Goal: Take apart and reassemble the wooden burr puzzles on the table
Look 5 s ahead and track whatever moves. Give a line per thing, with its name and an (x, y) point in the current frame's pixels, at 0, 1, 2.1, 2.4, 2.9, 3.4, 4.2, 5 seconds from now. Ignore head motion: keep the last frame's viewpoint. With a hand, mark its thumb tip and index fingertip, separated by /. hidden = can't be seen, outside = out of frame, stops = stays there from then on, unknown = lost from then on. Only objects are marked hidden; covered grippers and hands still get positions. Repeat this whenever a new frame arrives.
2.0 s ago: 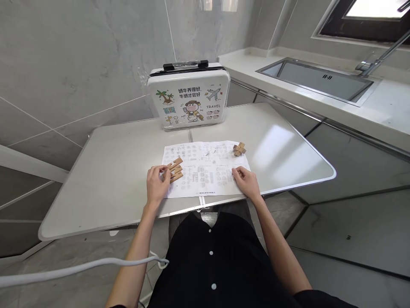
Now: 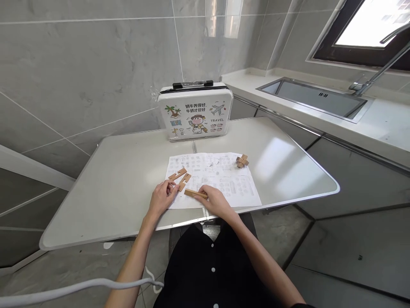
slotted wooden slat: (195, 194) (217, 183) (211, 184) (211, 184) (209, 185) (205, 185) (206, 185) (202, 188)
notched wooden slat: (183, 182) (192, 182) (204, 191) stops
left hand: (178, 186)/(176, 187) (193, 185)/(188, 194) (201, 193)/(203, 199) (200, 193)/(202, 199) (200, 193)/(201, 199) (199, 193)/(200, 199) (197, 191)/(199, 197) (203, 195)/(204, 198)
right hand: (196, 196)/(200, 198) (215, 186)/(213, 186) (213, 189)/(207, 179) (213, 189)/(208, 179) (212, 189)/(207, 179) (211, 191)/(206, 179) (208, 194)/(204, 180) (210, 194)/(203, 183)

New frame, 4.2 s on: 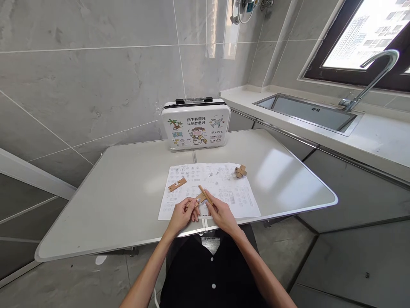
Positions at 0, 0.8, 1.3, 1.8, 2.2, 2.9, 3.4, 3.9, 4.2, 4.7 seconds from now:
slotted wooden slat: (205, 194) (204, 197) (203, 199) (201, 202) (202, 201) (196, 197) (180, 195) (175, 194) (181, 194) (185, 195)
notched wooden slat: (201, 198) (203, 199) (203, 199) (203, 198) (202, 198) (196, 193) (179, 191) (175, 190) (184, 192) (189, 190)
notched wooden slat: (177, 184) (177, 184) (177, 184) (177, 184) (177, 184) (177, 184) (177, 184) (180, 182) (190, 181) (198, 195)
left hand: (197, 201)/(199, 207) (202, 205)/(204, 208) (203, 206)/(203, 211) (202, 205)/(203, 210) (202, 204)/(203, 208) (196, 200)/(197, 204) (181, 199)/(182, 204) (176, 199)/(178, 203) (180, 199)/(179, 199) (187, 199)/(186, 198)
right hand: (207, 204)/(204, 190) (210, 203)/(203, 193) (208, 205)/(201, 196) (206, 208)/(198, 200) (206, 207)/(204, 203) (207, 205)/(205, 201) (198, 189)/(193, 186) (181, 186)/(179, 183) (193, 185)/(193, 186) (199, 199)/(196, 194)

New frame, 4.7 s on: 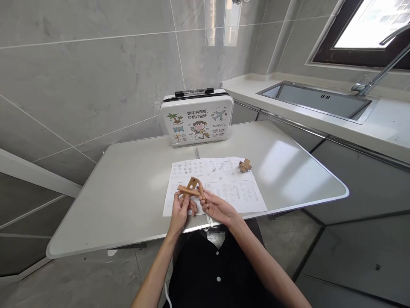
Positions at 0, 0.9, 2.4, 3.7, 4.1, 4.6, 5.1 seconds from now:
slotted wooden slat: (188, 191) (190, 192) (200, 196) (204, 199) (206, 198) (209, 201) (210, 210)
notched wooden slat: (192, 187) (189, 188) (199, 192) (204, 195) (205, 194) (209, 200) (210, 211)
notched wooden slat: (202, 192) (202, 192) (203, 198) (207, 200) (208, 200) (210, 201) (211, 210)
left hand: (190, 195)/(189, 195) (194, 195)/(195, 192) (201, 199)/(195, 188) (207, 206)/(197, 186) (207, 205)/(197, 186) (206, 205)/(199, 186) (211, 214)/(207, 197)
right hand: (202, 195)/(199, 190) (204, 197)/(202, 185) (204, 199)/(205, 192) (201, 207)/(203, 190) (201, 204)/(203, 189) (210, 203)/(220, 210) (212, 211)/(220, 217)

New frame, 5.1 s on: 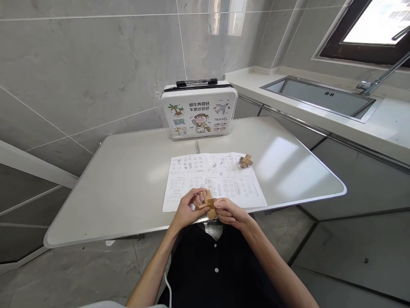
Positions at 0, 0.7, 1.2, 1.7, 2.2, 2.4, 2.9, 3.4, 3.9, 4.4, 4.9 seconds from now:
slotted wooden slat: (210, 204) (252, 176) (256, 173) stops
notched wooden slat: (210, 204) (252, 176) (255, 173) stops
notched wooden slat: (211, 204) (251, 177) (254, 174) (254, 173) stops
left hand: (210, 207)/(207, 191) (209, 202)/(206, 188) (209, 202)/(208, 190) (209, 202)/(208, 191) (209, 200)/(209, 193) (209, 200)/(209, 194) (209, 198)/(210, 195) (175, 159)/(175, 161) (172, 160)/(173, 163) stops
right hand: (212, 204)/(219, 211) (244, 180)/(250, 173) (247, 176)/(255, 173) (251, 175)/(260, 171) (237, 184)/(235, 186) (232, 184)/(232, 186) (238, 184)/(237, 187) stops

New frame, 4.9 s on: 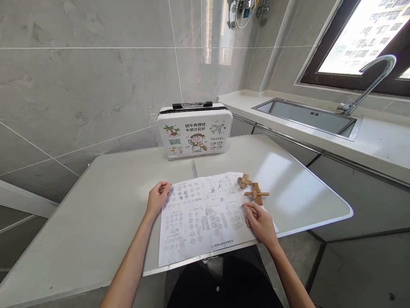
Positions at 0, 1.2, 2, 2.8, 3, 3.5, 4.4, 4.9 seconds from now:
small chunky wooden burr puzzle: (244, 181) (244, 181) (244, 181) (244, 181) (244, 181) (245, 179) (199, 177) (201, 181)
left hand: (172, 184)/(171, 188) (173, 184)/(172, 189) (173, 185)/(172, 189) (173, 185)/(172, 189) (173, 185)/(172, 189) (173, 185)/(172, 190) (201, 182)/(204, 175) (207, 189)/(204, 172)
right hand: (244, 207)/(242, 209) (245, 207)/(243, 210) (245, 207)/(243, 210) (240, 204)/(239, 205) (238, 191)/(234, 191) (240, 173)/(238, 177) (201, 182)/(202, 188) (206, 177)/(206, 186)

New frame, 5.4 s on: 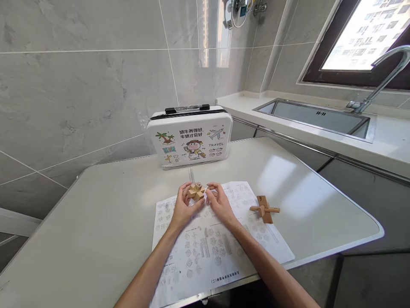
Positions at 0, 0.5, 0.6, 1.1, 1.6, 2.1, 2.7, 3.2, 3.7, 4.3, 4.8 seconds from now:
small chunky wooden burr puzzle: (196, 192) (202, 196) (200, 196) (203, 197) (204, 196) (205, 196) (202, 197) (201, 199) (213, 195) (215, 195) (209, 201)
left hand: (205, 200)/(195, 183) (209, 205)/(201, 189) (208, 204)/(201, 190) (207, 203)/(205, 189) (208, 203)/(203, 188) (204, 200)/(199, 186) (191, 191)/(202, 188) (195, 192)/(200, 188) (188, 187)/(190, 186) (208, 205)/(201, 190) (213, 214)/(210, 193)
right hand: (206, 190)/(206, 187) (207, 190)/(207, 195) (206, 190)/(207, 196) (208, 189)/(213, 199) (209, 189)/(215, 200) (210, 189)/(215, 200) (209, 189)/(214, 201) (204, 195)/(208, 203) (216, 184)/(220, 195) (222, 182)/(221, 187) (218, 188)/(220, 187)

